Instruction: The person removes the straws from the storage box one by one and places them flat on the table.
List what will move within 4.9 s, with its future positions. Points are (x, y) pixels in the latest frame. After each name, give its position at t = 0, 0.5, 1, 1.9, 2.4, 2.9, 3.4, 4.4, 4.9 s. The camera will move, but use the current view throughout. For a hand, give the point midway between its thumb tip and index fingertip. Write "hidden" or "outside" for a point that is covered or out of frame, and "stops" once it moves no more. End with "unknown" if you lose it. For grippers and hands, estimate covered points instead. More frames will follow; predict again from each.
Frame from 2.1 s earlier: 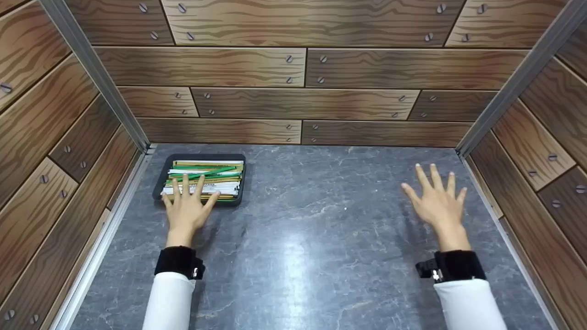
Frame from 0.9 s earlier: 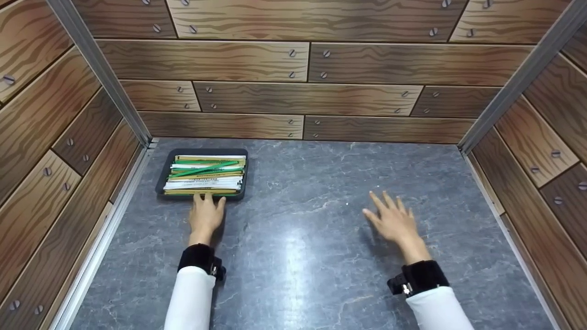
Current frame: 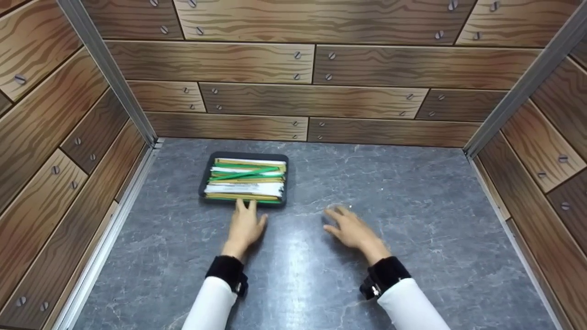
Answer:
black plastic tray: (245, 179) (272, 190) (286, 205) (313, 226) (312, 222) stops
white wrapped straw: (244, 189) (244, 189) (244, 189) (244, 189) (244, 189) (244, 189) (244, 189) (301, 212) (298, 212)
left hand: (271, 210) (292, 226) (276, 218) (293, 227) (287, 217) (289, 210) (289, 208) (309, 233) (303, 230)
right hand: (332, 219) (320, 224) (320, 251) (343, 209) (347, 205) (351, 215) stops

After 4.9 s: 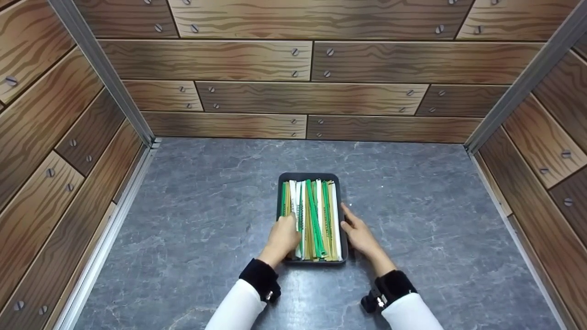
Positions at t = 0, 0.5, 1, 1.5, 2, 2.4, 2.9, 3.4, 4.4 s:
white wrapped straw: (296, 215) (287, 209) (233, 207) (201, 217) stops
left hand: (303, 229) (294, 219) (241, 220) (212, 226) (208, 228) (214, 222) (292, 226) (311, 237) (303, 234)

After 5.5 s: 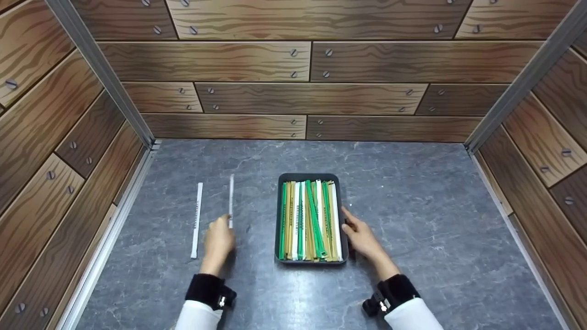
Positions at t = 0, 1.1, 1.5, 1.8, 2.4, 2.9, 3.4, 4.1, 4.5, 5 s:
white wrapped straw: (231, 211) (205, 219) stops
white wrapped straw: (296, 220) (296, 220) (296, 220) (296, 220) (296, 219) (296, 219) (296, 219) (280, 207) (242, 205) (215, 217)
left hand: (239, 225) (215, 231) (233, 224) (276, 223) (307, 238) (307, 238) (305, 238) (291, 223) (252, 221) (225, 230)

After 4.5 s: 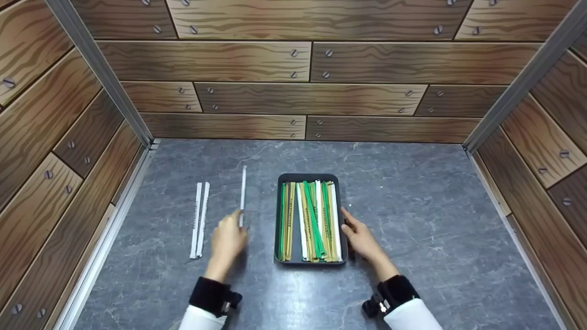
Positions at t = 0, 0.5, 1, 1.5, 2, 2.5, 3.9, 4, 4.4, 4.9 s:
white wrapped straw: (242, 205) (215, 217) (210, 218) stops
gold wrapped straw: (285, 221) (285, 221) (285, 221) (285, 221) (285, 221) (289, 220) (286, 210) (277, 208) (229, 205) (188, 217)
left hand: (251, 222) (225, 231) (221, 233) (250, 231) (303, 234) (303, 234) (295, 224) (288, 223) (238, 220) (200, 228)

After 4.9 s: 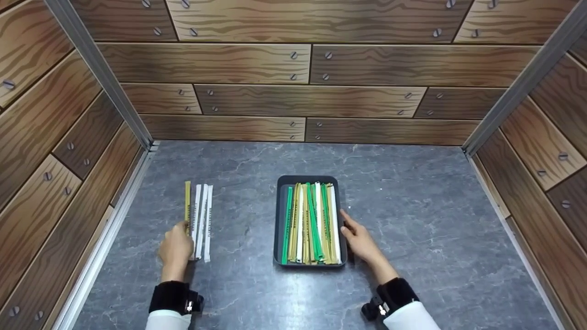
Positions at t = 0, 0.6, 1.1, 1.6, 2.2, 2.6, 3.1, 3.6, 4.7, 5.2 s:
green wrapped straw: (287, 225) (287, 225) (287, 225) (287, 225) (287, 221) (287, 222) (292, 219) (288, 214) (219, 223) (214, 223)
left hand: (199, 230) (202, 236) (242, 230) (299, 227) (299, 234) (298, 236) (300, 235) (294, 228) (229, 232) (224, 236)

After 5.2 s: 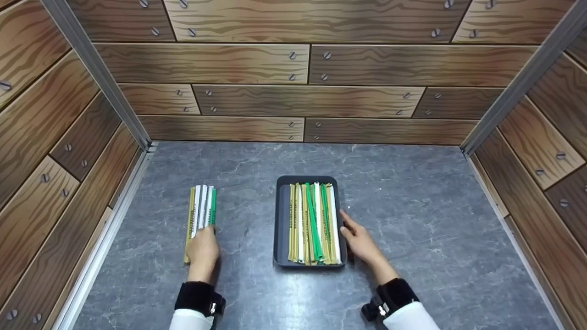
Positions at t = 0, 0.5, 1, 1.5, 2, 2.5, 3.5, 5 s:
gold wrapped straw: (292, 222) (292, 222) (292, 220) (291, 220) (292, 220) (294, 220) (249, 202) (188, 221)
left hand: (223, 237) (275, 229) (301, 240) (299, 242) (300, 241) (301, 239) (255, 224) (205, 233)

